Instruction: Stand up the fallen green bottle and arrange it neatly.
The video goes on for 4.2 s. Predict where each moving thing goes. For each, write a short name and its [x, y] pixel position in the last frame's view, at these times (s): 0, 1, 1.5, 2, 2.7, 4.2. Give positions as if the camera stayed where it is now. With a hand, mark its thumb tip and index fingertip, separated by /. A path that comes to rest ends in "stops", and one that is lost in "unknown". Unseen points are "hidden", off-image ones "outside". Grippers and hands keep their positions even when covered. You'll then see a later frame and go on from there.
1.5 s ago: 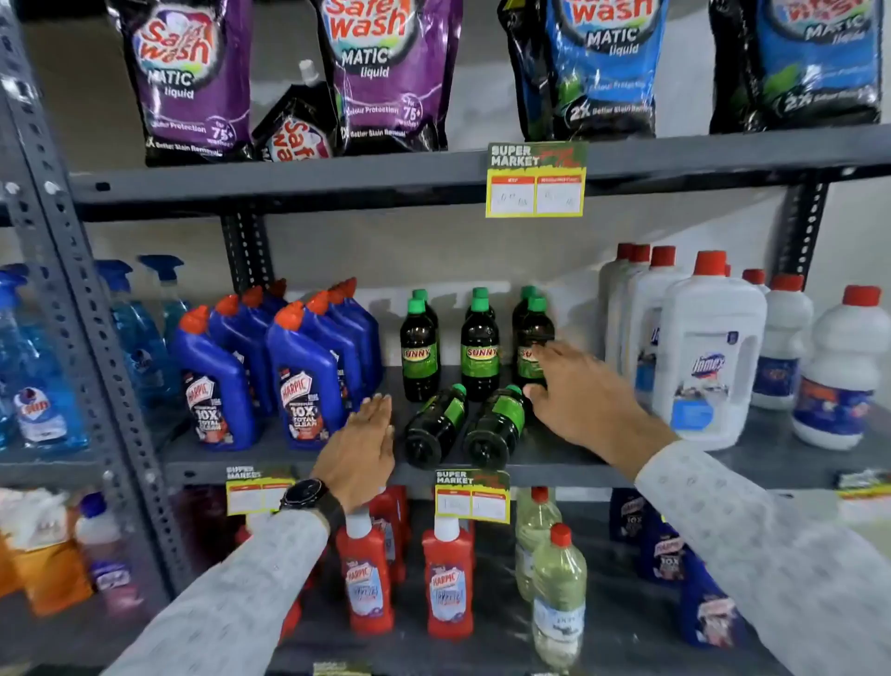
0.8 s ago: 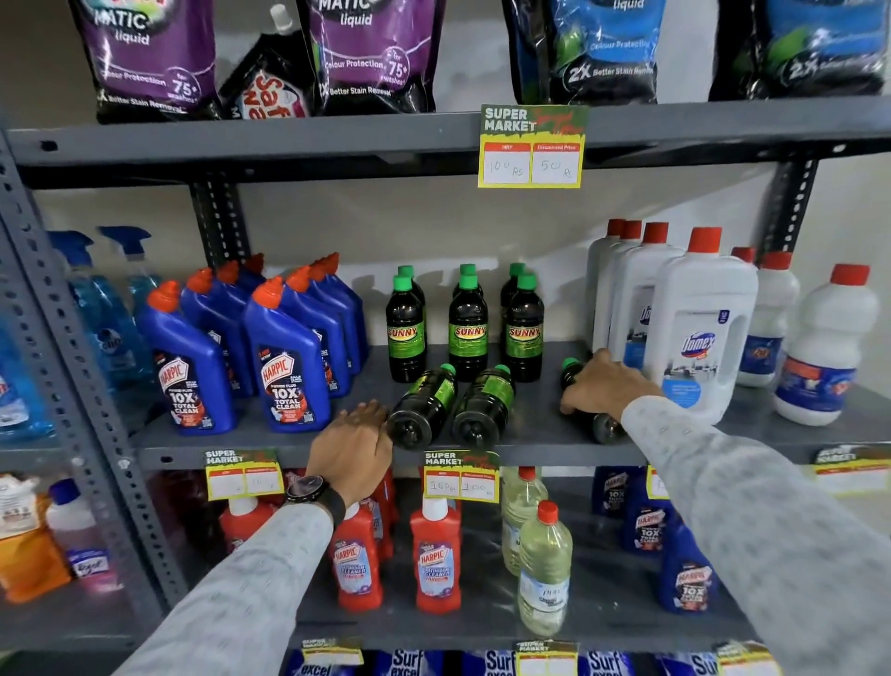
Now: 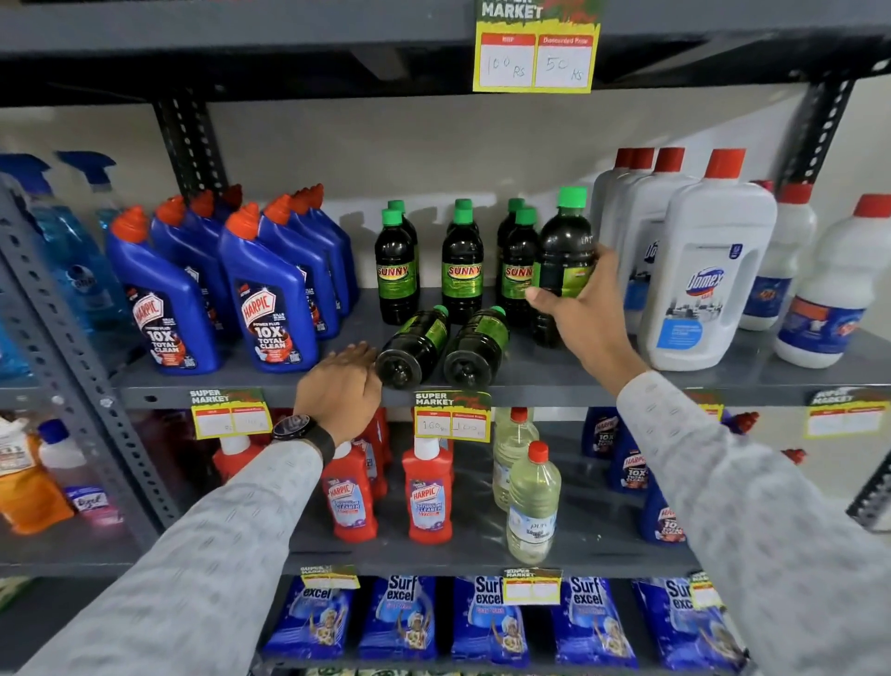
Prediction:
dark Sunny bottle with green cap: [564, 268] [562, 302] stops
dark Sunny bottle with green cap: [476, 348] [476, 348] [476, 348] [476, 348] [476, 348] [474, 286]
right hand: [530, 293]/[578, 253] [533, 330]/[581, 294] [541, 334]/[574, 293] [542, 329]/[587, 291] [534, 329]/[581, 290] [450, 281]/[479, 279]

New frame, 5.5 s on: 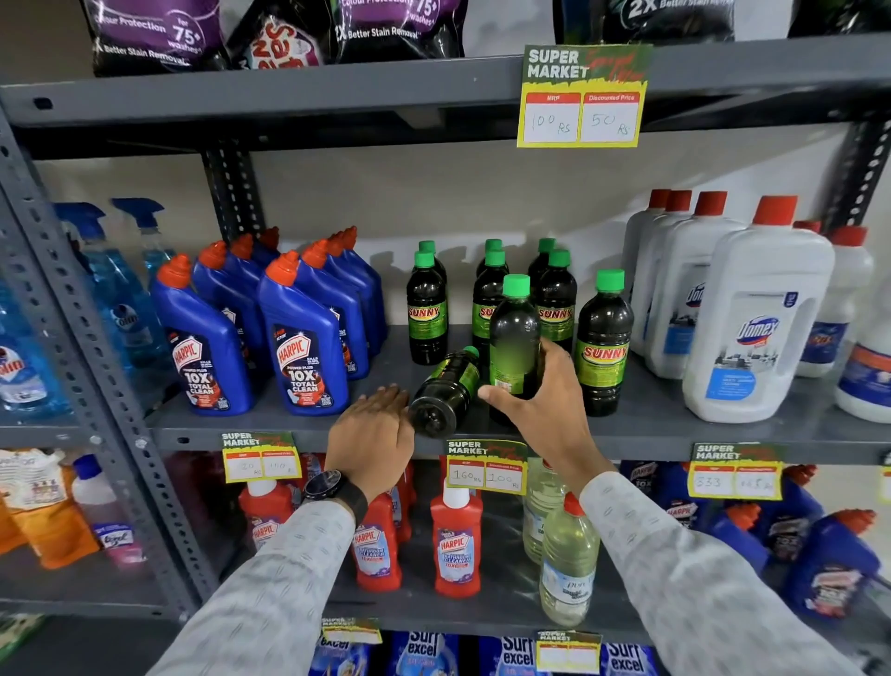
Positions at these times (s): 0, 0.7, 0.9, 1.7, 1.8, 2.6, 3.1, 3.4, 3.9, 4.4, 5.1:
dark Sunny bottle with green cap: [445, 393] [445, 393] [445, 393] [445, 393] [445, 393] [444, 400] [436, 323] [434, 349] stops
right hand: [484, 388]/[528, 341] [500, 389]/[530, 344] [491, 387]/[527, 345] [506, 390]/[527, 339] [502, 387]/[532, 338] [406, 375]/[438, 384] [406, 356]/[460, 293] [413, 388]/[454, 318] [398, 389]/[477, 333] [406, 389]/[465, 341] [417, 401]/[459, 347]

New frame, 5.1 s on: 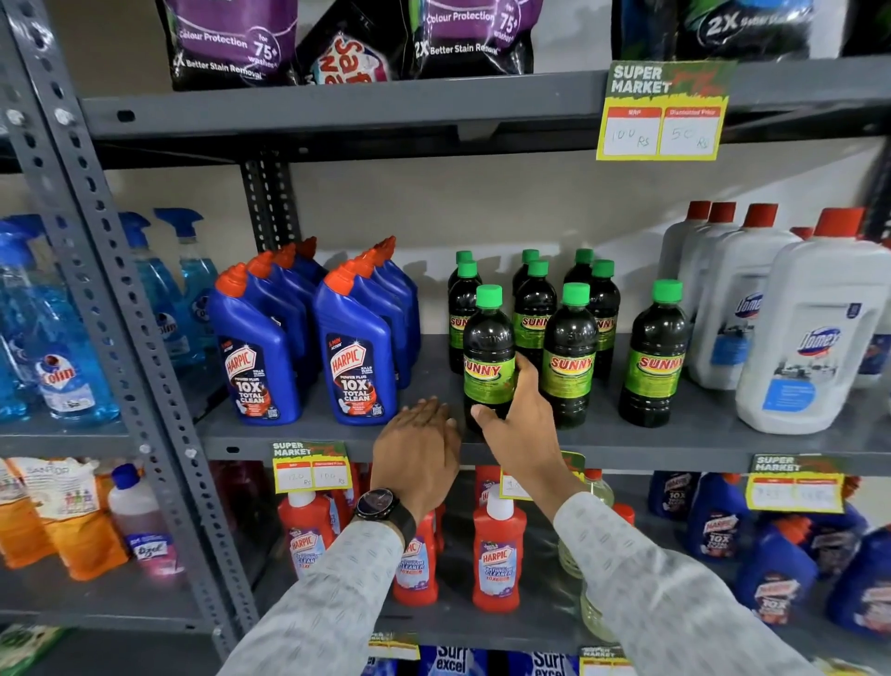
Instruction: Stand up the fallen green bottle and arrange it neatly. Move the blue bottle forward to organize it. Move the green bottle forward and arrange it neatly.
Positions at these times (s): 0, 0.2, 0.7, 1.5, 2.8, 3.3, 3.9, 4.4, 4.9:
dark Sunny bottle with green cap: [569, 357] [569, 357] [569, 357] [569, 357] [569, 357] [569, 355] [551, 356] [547, 356] [556, 355]
dark Sunny bottle with green cap: [489, 358] [489, 358] [482, 359] [480, 360] [480, 360] [482, 357] [463, 357] stops
left hand: [450, 421]/[443, 407] [450, 422]/[443, 409] [450, 419]/[443, 403] [283, 388]/[277, 368] [269, 392]/[199, 360] [509, 412]/[438, 348] [488, 405]/[448, 350] [487, 404]/[434, 349] [578, 397]/[512, 348]
right hand: [471, 411]/[511, 357] [469, 410]/[506, 362] [474, 406]/[500, 357] [378, 403]/[401, 355] [327, 391]/[400, 339] [545, 402]/[604, 361] [529, 405]/[569, 362] [525, 405]/[570, 360] [630, 398]/[684, 358]

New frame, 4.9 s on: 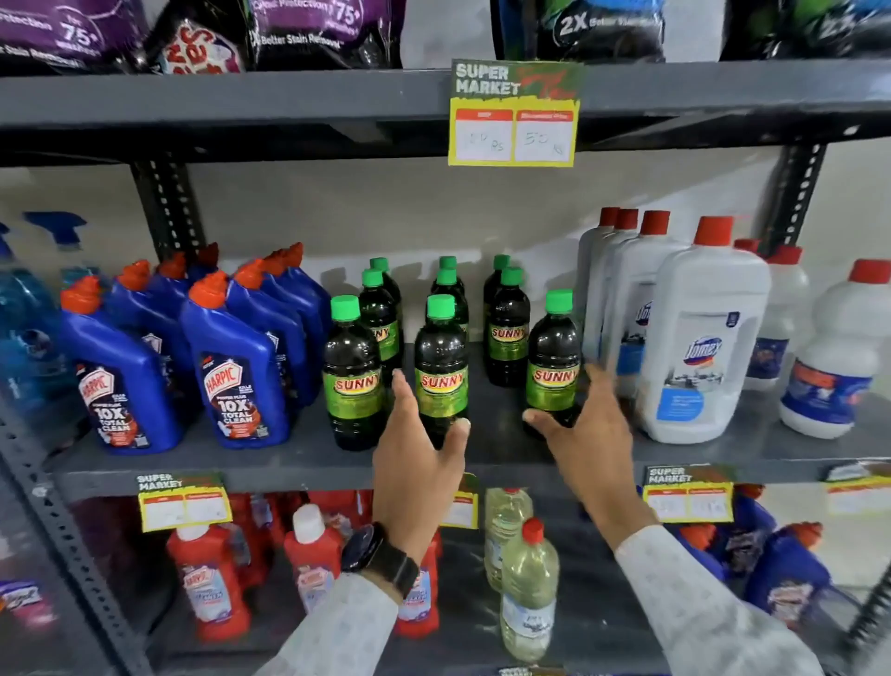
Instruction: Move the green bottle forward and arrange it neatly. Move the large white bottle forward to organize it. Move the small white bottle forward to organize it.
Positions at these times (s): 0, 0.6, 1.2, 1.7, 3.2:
dark Sunny bottle with green cap: [554, 367] [529, 369] stops
large white Domex bottle: [702, 334] [702, 334] [702, 334] [689, 335] [682, 338]
left hand: [463, 416]/[396, 364] [469, 418]/[419, 360] [460, 420]/[407, 377] [686, 415]/[646, 346] [840, 478]/[784, 433]
right hand: [527, 412]/[583, 369] [510, 417]/[548, 372] [545, 418]/[586, 367] [709, 417]/[729, 358] [817, 407]/[860, 361]

